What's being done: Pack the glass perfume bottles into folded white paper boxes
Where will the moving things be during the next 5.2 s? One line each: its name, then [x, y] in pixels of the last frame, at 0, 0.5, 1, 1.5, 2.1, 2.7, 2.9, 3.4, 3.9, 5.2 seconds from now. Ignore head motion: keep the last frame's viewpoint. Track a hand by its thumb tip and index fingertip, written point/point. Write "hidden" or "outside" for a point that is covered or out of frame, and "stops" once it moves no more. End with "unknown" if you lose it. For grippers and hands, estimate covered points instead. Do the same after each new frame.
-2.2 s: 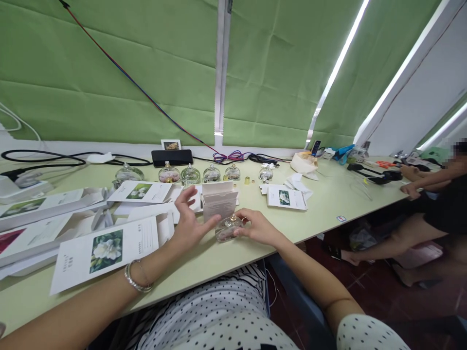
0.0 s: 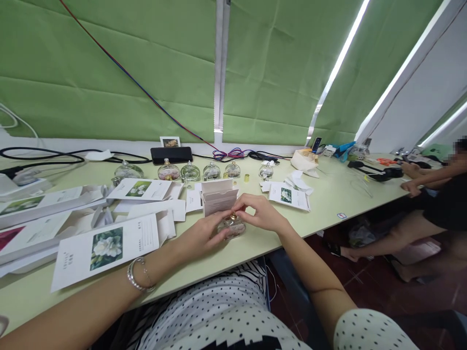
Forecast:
gold bottle cap: [247, 177] [247, 177] [247, 177] [247, 177] [247, 177] [247, 177] [247, 177] [247, 177] [251, 171] [234, 216]
left hand: [227, 231]/[237, 211] [227, 231]/[239, 211] [228, 231]/[238, 212] [229, 231]/[237, 213] [229, 230]/[237, 213] [229, 231]/[236, 215] [233, 235]/[236, 217] [233, 231]/[236, 216] [232, 232]/[236, 217] [215, 209]/[207, 191]
right hand: [237, 213]/[233, 214] [237, 215]/[233, 217] [238, 215]/[237, 220] [239, 215]/[237, 220] [239, 216]/[237, 221] [232, 223]/[231, 216] [231, 218]/[232, 218] [253, 169]/[249, 172] [250, 173]/[250, 168] [234, 232]/[228, 209]

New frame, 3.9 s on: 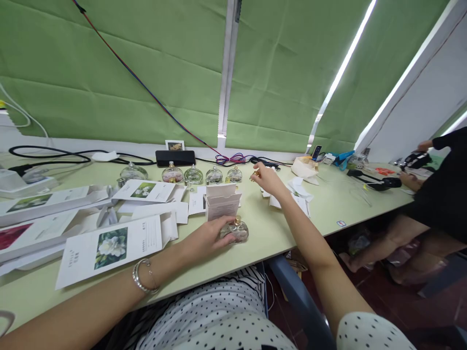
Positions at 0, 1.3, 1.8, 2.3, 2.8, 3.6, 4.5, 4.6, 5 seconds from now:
white perfume box with printed text: [223, 203] [223, 203] [229, 211] [229, 219] stops
round glass perfume bottle: [236, 231] [233, 233] [248, 180] [231, 199] hidden hidden hidden hidden hidden
gold bottle cap: [254, 177] [237, 220] [279, 170] [238, 184] [235, 194] [231, 207] hidden hidden hidden
left hand: [234, 236]/[239, 222] [218, 213]/[213, 195] [218, 215]/[221, 213] [217, 218]/[222, 217] [216, 218]/[221, 216] [216, 214]/[215, 210] [218, 215]/[225, 209] [218, 216]/[225, 208] [219, 215]/[216, 202]
right hand: [253, 179]/[253, 173] [237, 236]/[232, 213] [259, 191]/[282, 157] [235, 200]/[231, 178] [232, 207]/[224, 207] [257, 200]/[252, 202] [245, 203]/[243, 206] [245, 197]/[240, 194] [240, 199]/[237, 201]

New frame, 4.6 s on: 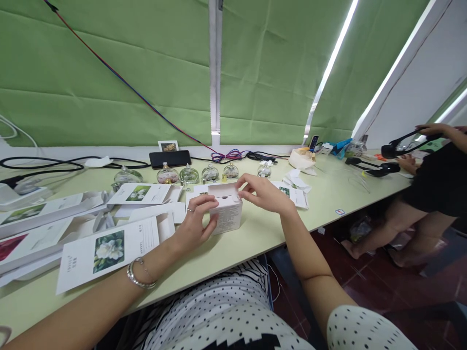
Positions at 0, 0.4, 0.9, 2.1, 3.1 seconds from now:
white perfume box with printed text: [226, 211] [226, 214] [226, 215] [226, 217] [246, 166]
left hand: [214, 214]/[219, 205] [215, 212]/[209, 199] [209, 207]/[214, 205] [212, 211]/[217, 208] [217, 220]/[224, 223]
right hand: [239, 193]/[234, 190] [235, 195]/[232, 197] [236, 202]/[236, 205] [235, 211]/[228, 207] [245, 159]/[247, 155]

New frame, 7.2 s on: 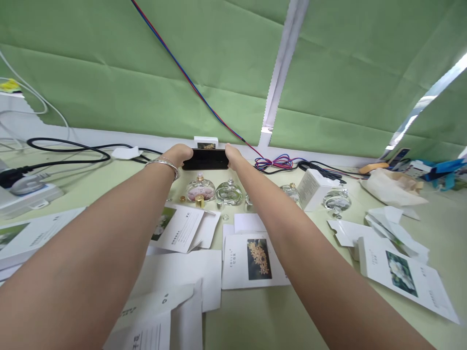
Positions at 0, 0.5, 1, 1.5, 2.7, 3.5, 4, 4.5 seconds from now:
white box with orange flower picture: [255, 260] [255, 260] [255, 260] [271, 252] [279, 268] [272, 268] [270, 269] [275, 273]

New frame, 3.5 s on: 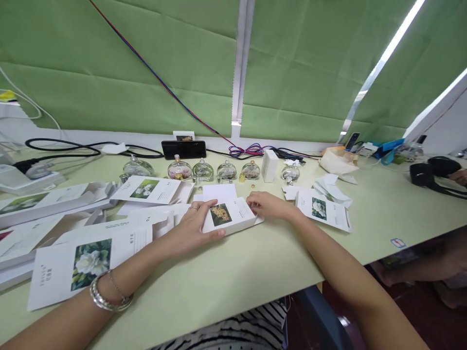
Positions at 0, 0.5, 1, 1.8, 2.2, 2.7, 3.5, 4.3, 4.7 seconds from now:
white box with orange flower picture: [228, 216] [226, 216] [227, 216] [228, 216] [228, 217] [227, 218] [230, 219] [267, 180] [266, 182]
plain white paper box insert: [218, 192] [218, 192] [218, 192] [218, 192] [218, 192] [218, 192] [218, 192] [220, 200] [215, 203]
left hand: [225, 229]/[216, 201] [221, 231]/[216, 201] [224, 232]/[217, 201] [224, 233]/[218, 202] [224, 234]/[218, 203] [223, 235]/[218, 203] [225, 230]/[222, 198] [214, 217]/[216, 214] [211, 222]/[211, 224]
right hand: [254, 209]/[250, 213] [254, 222]/[247, 206] [257, 226]/[244, 198] [259, 226]/[247, 203] [259, 224]/[247, 206] [254, 215]/[246, 201] [245, 242]/[224, 216] [267, 181]/[283, 157] [225, 207]/[215, 192]

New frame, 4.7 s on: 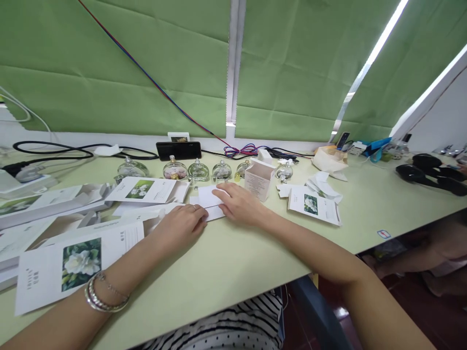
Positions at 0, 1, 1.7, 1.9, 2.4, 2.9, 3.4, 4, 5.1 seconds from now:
plain white paper box insert: [210, 202] [216, 210] [216, 208] [216, 208] [217, 210] [218, 210] [220, 211] stops
left hand: [207, 220]/[207, 222] [209, 216]/[205, 201] [205, 219]/[202, 198] [204, 221]/[201, 200] [204, 220]/[203, 204] [205, 220]/[204, 212] [207, 220]/[203, 219] [203, 228]/[202, 222] [204, 224]/[195, 203]
right hand: [220, 205]/[210, 191] [222, 211]/[220, 198] [224, 219]/[219, 202] [224, 220]/[219, 203] [224, 221]/[220, 205] [225, 226]/[221, 207] [227, 226]/[223, 207] [225, 229]/[222, 210] [227, 231]/[220, 204]

